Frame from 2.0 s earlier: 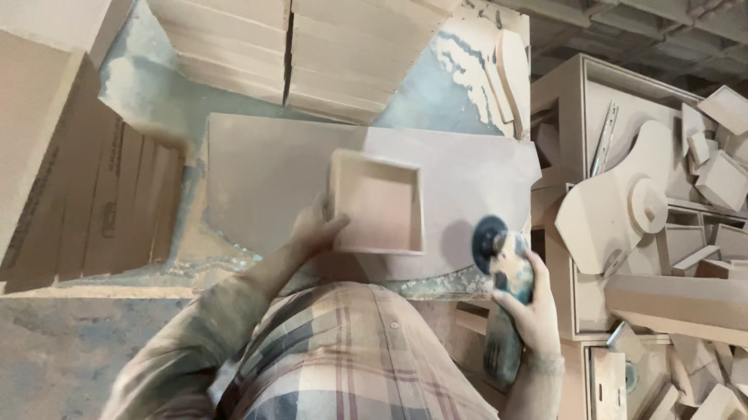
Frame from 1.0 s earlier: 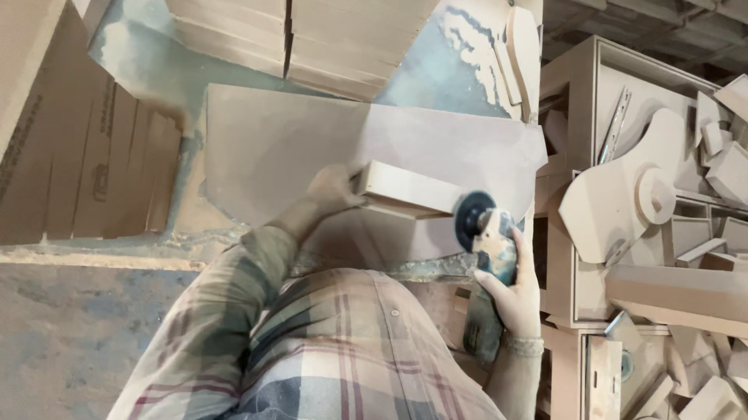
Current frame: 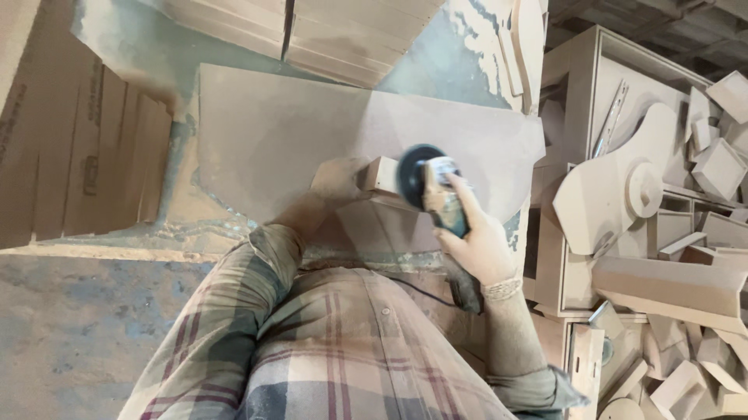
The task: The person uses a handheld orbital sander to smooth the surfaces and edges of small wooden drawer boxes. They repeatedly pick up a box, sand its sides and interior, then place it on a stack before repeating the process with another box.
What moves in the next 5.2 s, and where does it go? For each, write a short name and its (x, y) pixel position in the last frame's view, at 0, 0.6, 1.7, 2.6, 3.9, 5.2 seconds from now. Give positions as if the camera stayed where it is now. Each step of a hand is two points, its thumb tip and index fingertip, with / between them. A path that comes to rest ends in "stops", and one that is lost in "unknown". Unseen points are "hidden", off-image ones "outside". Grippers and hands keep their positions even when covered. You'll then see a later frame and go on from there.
small wooden drawer box: (411, 189) (420, 189) (415, 190) (412, 194) (418, 190) (396, 181)
handheld sander with black disc: (445, 213) (427, 200) (441, 220) (484, 261) (429, 215) (510, 280)
left hand: (375, 195)/(367, 172) (377, 189)/(367, 168) (375, 195)/(368, 169) (368, 195)/(366, 167) (357, 177)/(369, 162) (368, 196)/(354, 175)
right hand: (439, 231)/(453, 172) (416, 213)/(430, 154) (430, 241)/(441, 182) (467, 268)/(496, 221) (421, 239)/(433, 183) (507, 279)/(548, 257)

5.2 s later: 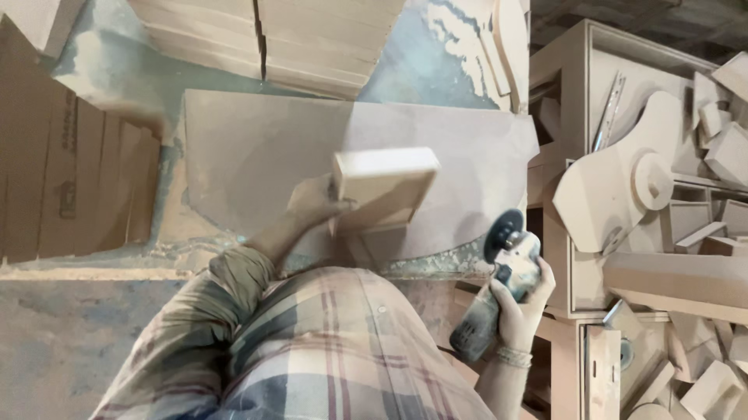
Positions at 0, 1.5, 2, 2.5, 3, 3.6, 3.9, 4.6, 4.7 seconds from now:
small wooden drawer box: (381, 189) (341, 209) (338, 208) (336, 205) (342, 203) (361, 205) (370, 215) (368, 232) (367, 229)
handheld sander with black disc: (500, 282) (330, 193) (360, 199) (389, 200) (394, 253) (429, 293) (433, 272) (385, 202) (393, 198)
left hand: (354, 206)/(340, 186) (300, 253)/(285, 258) (297, 253)/(287, 256) (292, 251)/(300, 198) (304, 254)/(304, 200) (321, 207)/(314, 204) (327, 232)/(325, 186) (325, 228)/(317, 229) (325, 228)/(316, 231)
right hand: (497, 282)/(538, 257) (325, 224)/(324, 176) (352, 224)/(357, 177) (377, 220)/(395, 176) (379, 275)/(406, 236) (407, 311)/(450, 288) (412, 293)/(452, 264) (380, 225)/(389, 177) (387, 218)/(400, 172)

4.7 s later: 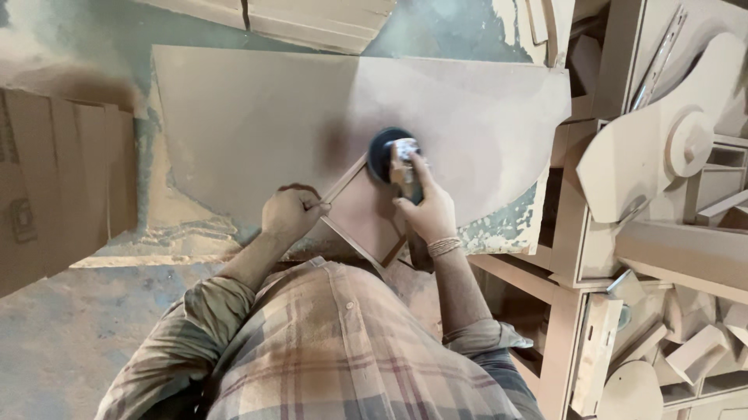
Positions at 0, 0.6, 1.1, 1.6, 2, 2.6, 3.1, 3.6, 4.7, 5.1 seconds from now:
small wooden drawer box: (374, 208) (379, 206) (366, 208) (368, 185) (363, 187) (362, 188) (363, 187) (362, 188) (362, 196) (368, 202)
handheld sander with black disc: (404, 178) (422, 198) (464, 283) (461, 278) (405, 191) (399, 174) (430, 176) (417, 291) (448, 233) (365, 190)
left hand: (328, 207)/(318, 209) (327, 205)/(315, 209) (336, 182)/(326, 155) (324, 204)/(311, 204) (321, 226)/(308, 229) (319, 226)/(304, 235) (318, 225)/(304, 228) (326, 229)/(312, 220) (318, 217)/(304, 216) (324, 245)/(307, 243)
right hand: (397, 200)/(413, 149) (412, 217)/(434, 172) (446, 287)/(489, 264) (443, 284)/(486, 265) (398, 215)/(409, 166) (395, 204)/(397, 153) (421, 198)/(438, 151) (398, 316)/(437, 281) (431, 249)/(472, 216) (359, 222)/(361, 171)

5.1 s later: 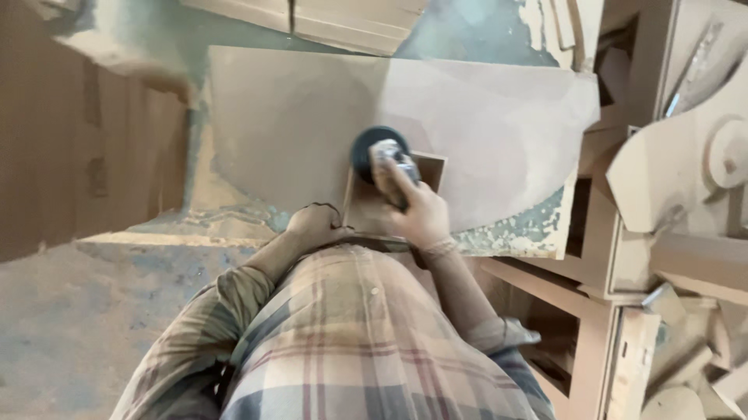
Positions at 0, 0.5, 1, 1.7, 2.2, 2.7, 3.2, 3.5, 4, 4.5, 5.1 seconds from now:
small wooden drawer box: (394, 196) (389, 197) (391, 196) (389, 197) (405, 187) (418, 185) (420, 189) (419, 191) (413, 190) (412, 188) (434, 185)
handheld sander with black disc: (393, 177) (443, 193) (457, 204) (429, 288) (475, 318) (448, 250) (405, 252) (442, 265) (399, 253) (473, 280) (419, 251)
left hand: (351, 235)/(334, 233) (351, 236)/(333, 233) (347, 235)/(355, 168) (348, 240)/(354, 172) (367, 181)/(356, 180) (392, 157)/(381, 153) (387, 163)/(379, 156) (384, 164)/(376, 158) (382, 164)/(375, 155) (385, 158)/(377, 156) (401, 160)/(390, 159)
right hand: (386, 208)/(390, 158) (433, 219)/(453, 174) (438, 223)/(467, 184) (407, 307)/(445, 281) (458, 322)/(511, 313) (434, 261)/(471, 234) (399, 275)/(423, 237) (429, 281)/(460, 250) (393, 278)/(417, 241) (453, 290)/(490, 270) (409, 272)/(436, 235)

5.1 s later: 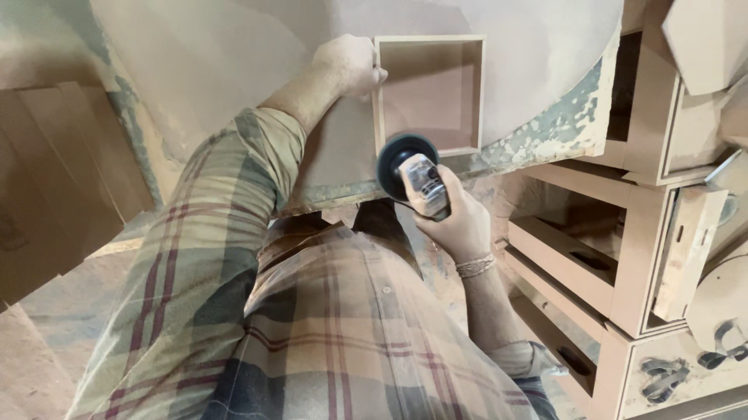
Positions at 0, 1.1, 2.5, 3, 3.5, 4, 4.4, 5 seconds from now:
small wooden drawer box: (429, 97) (393, 128) (392, 132) (398, 137) (376, 110) (340, 121) (285, 131) (271, 118)
handheld sander with black disc: (422, 187) (469, 154) (463, 170) (474, 256) (491, 216) (493, 151) (488, 110) (462, 63)
left hand: (381, 76)/(369, 77) (345, 166)/(329, 172) (346, 181)/(340, 109) (364, 182)/(370, 174) (306, 66)/(326, 82) (310, 151)/(308, 122) (228, 172)/(235, 149) (245, 187)/(240, 144)
right hand: (415, 213)/(439, 164) (452, 170)/(498, 132) (444, 192)/(482, 150) (455, 260)/(508, 251) (488, 218)/(513, 197) (472, 166)/(522, 133) (467, 131)/(519, 81) (450, 91)/(486, 24)

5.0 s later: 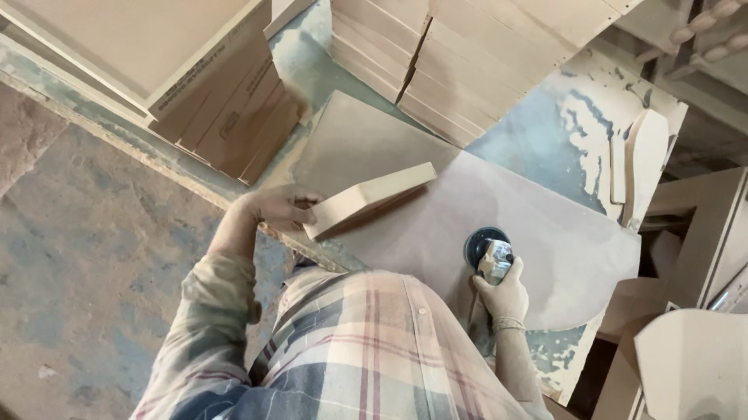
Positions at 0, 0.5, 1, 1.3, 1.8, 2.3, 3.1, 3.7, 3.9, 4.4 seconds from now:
small wooden drawer box: (369, 201) (380, 217) (374, 226) (427, 230) (532, 255) (462, 200) hidden outside hidden hidden
handheld sander with black disc: (491, 266) (489, 267) (488, 262) (487, 257) (489, 286) (482, 276) (469, 257) stops
left hand: (323, 221)/(340, 200) (356, 241)/(367, 216) (340, 261)/(341, 251) (383, 201)/(382, 211) (436, 241)/(453, 237) (406, 221)/(418, 184) (350, 164)/(357, 141) (242, 184)/(231, 163) (198, 106)/(164, 56) (176, 79)/(180, 55)
right hand: (474, 276)/(517, 255) (467, 274)/(517, 260) (463, 272)/(518, 262) (444, 257)/(520, 241) (503, 254)/(528, 242) (495, 253)/(497, 251) unknown

